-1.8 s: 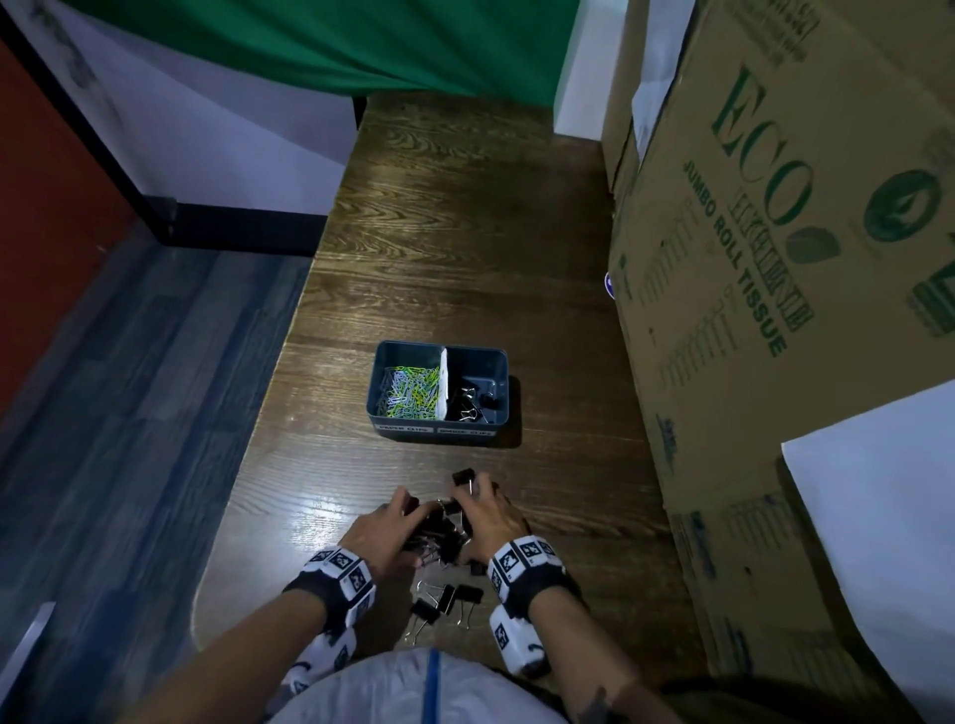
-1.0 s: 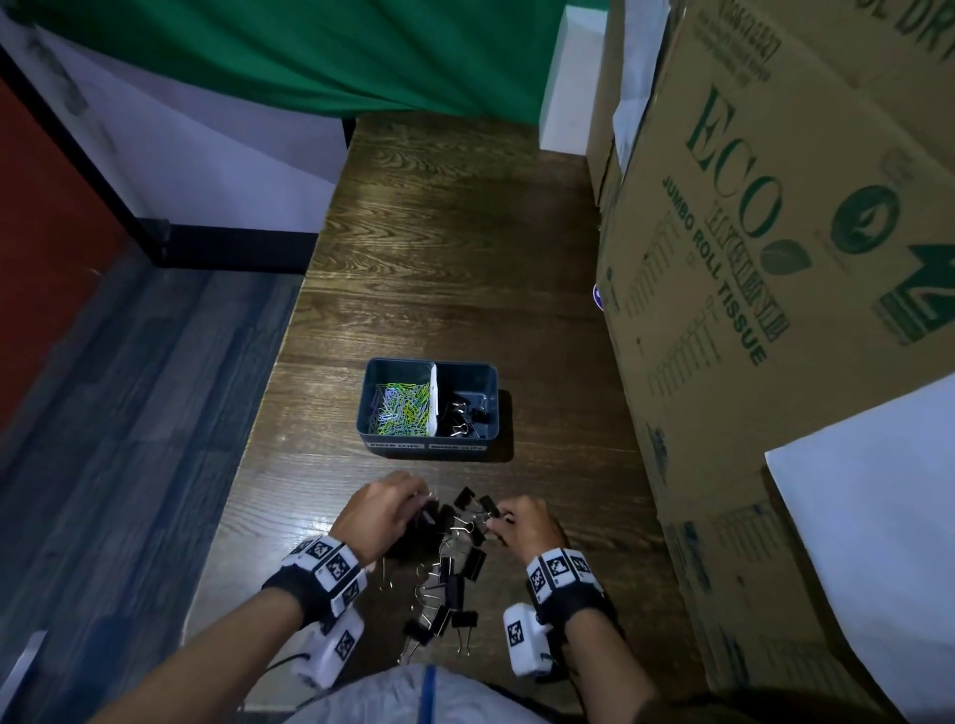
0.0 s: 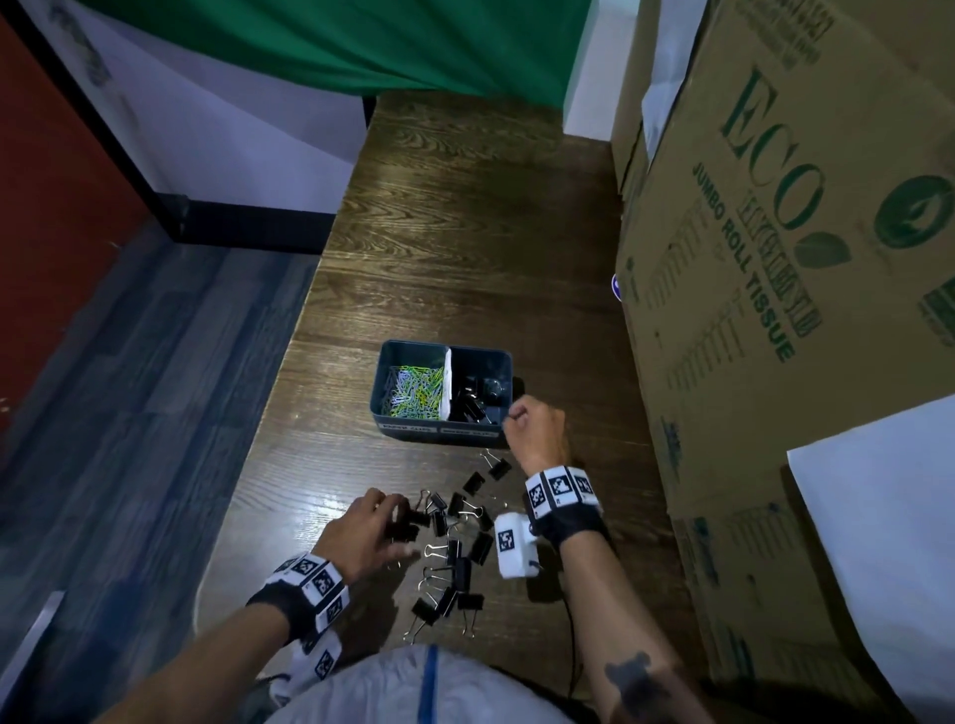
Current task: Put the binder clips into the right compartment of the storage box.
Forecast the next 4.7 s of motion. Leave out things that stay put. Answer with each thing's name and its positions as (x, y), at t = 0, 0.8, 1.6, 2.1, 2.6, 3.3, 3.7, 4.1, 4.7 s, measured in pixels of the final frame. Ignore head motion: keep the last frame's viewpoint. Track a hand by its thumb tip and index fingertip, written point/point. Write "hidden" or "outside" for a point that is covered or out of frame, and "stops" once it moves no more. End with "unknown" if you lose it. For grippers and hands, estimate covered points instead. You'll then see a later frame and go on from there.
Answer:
black binder clip: (416, 518) (427, 494) (476, 389) hidden hidden hidden hidden hidden hidden
black binder clip: hidden hidden hidden (511, 485) (509, 498) (504, 512) (504, 501) (511, 387) hidden
black binder clip: hidden hidden hidden hidden (433, 499) (445, 506) (484, 398) hidden hidden
left hand: (416, 549)/(405, 501) (436, 548)/(441, 498) (481, 407)/(482, 376) (431, 521)/(419, 475) (438, 572)/(457, 487) (438, 515)/(441, 501) (473, 416)/(486, 393) (427, 504)/(423, 470) (432, 582)/(448, 485)
right hand: (509, 418)/(507, 418) (477, 527)/(475, 487) (497, 480)/(501, 469) (511, 411)/(518, 401) (499, 566)/(484, 500) (486, 519)/(496, 518) (500, 501)/(496, 493) (508, 392)/(515, 379) (485, 580)/(489, 500)

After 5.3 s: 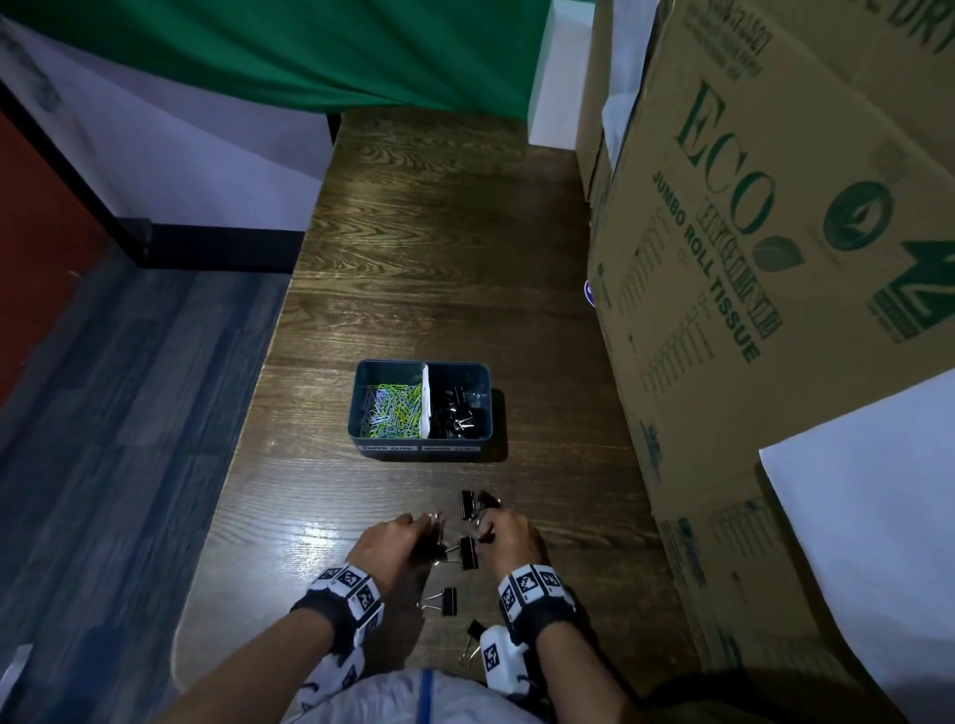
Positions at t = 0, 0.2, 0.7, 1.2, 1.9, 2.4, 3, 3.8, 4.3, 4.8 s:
black binder clip: (448, 602) (448, 602) (448, 602) (448, 602) (448, 602) (448, 602) (448, 602) (448, 602) (448, 602) (449, 579)
black binder clip: (467, 503) (467, 503) (467, 503) (467, 503) (467, 503) (467, 503) (459, 505) (503, 508) (500, 419) hidden
black binder clip: (488, 500) (488, 500) (488, 500) (489, 507) (489, 517) (483, 436) hidden hidden hidden hidden
black binder clip: hidden hidden hidden hidden hidden (400, 552) (420, 521) (453, 421) hidden hidden
left hand: (427, 562)/(432, 524) (429, 563)/(427, 521) (426, 584)/(449, 537) (432, 563)/(439, 531) (447, 433)/(463, 420) (406, 578)/(386, 522) (421, 572)/(438, 517) (466, 440)/(450, 409) (448, 556)/(428, 504) (432, 591)/(451, 554)
right hand: (486, 543)/(479, 538) (494, 533)/(490, 526) (482, 399)/(489, 384) (469, 564)/(463, 498) (490, 526)/(481, 523) (474, 447)/(485, 427) (477, 551)/(444, 513) (499, 515)/(496, 505) (476, 428)/(491, 408) (498, 564)/(467, 526)

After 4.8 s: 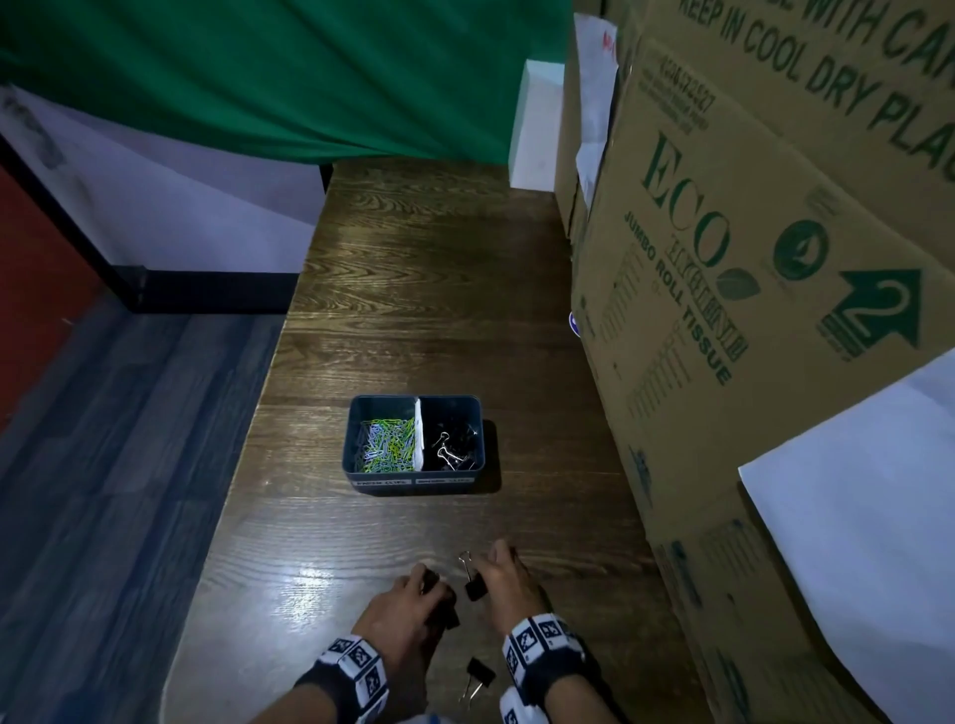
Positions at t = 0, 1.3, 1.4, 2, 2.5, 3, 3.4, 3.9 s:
black binder clip: (480, 672) (474, 669) (473, 670) (489, 605) (506, 481) hidden hidden hidden
black binder clip: (446, 615) (409, 583) (410, 592) (421, 569) (429, 476) hidden hidden hidden
black binder clip: hidden (437, 586) (437, 586) (437, 586) (437, 586) (437, 586) (432, 586) (470, 580)
left hand: (429, 628)/(448, 589) (412, 610)/(417, 567) (415, 616)/(419, 581) (412, 572)/(418, 565) (430, 483)/(439, 475) (428, 645)/(406, 597) (407, 657)/(411, 624) (420, 560)/(422, 541)
right hand: (496, 598)/(463, 559) (478, 681)/(473, 598) (484, 697)/(468, 614) (484, 612)/(492, 605) (497, 489)/(497, 480) (448, 497)/(442, 496) (459, 615)/(422, 581) (476, 622)/(457, 598)

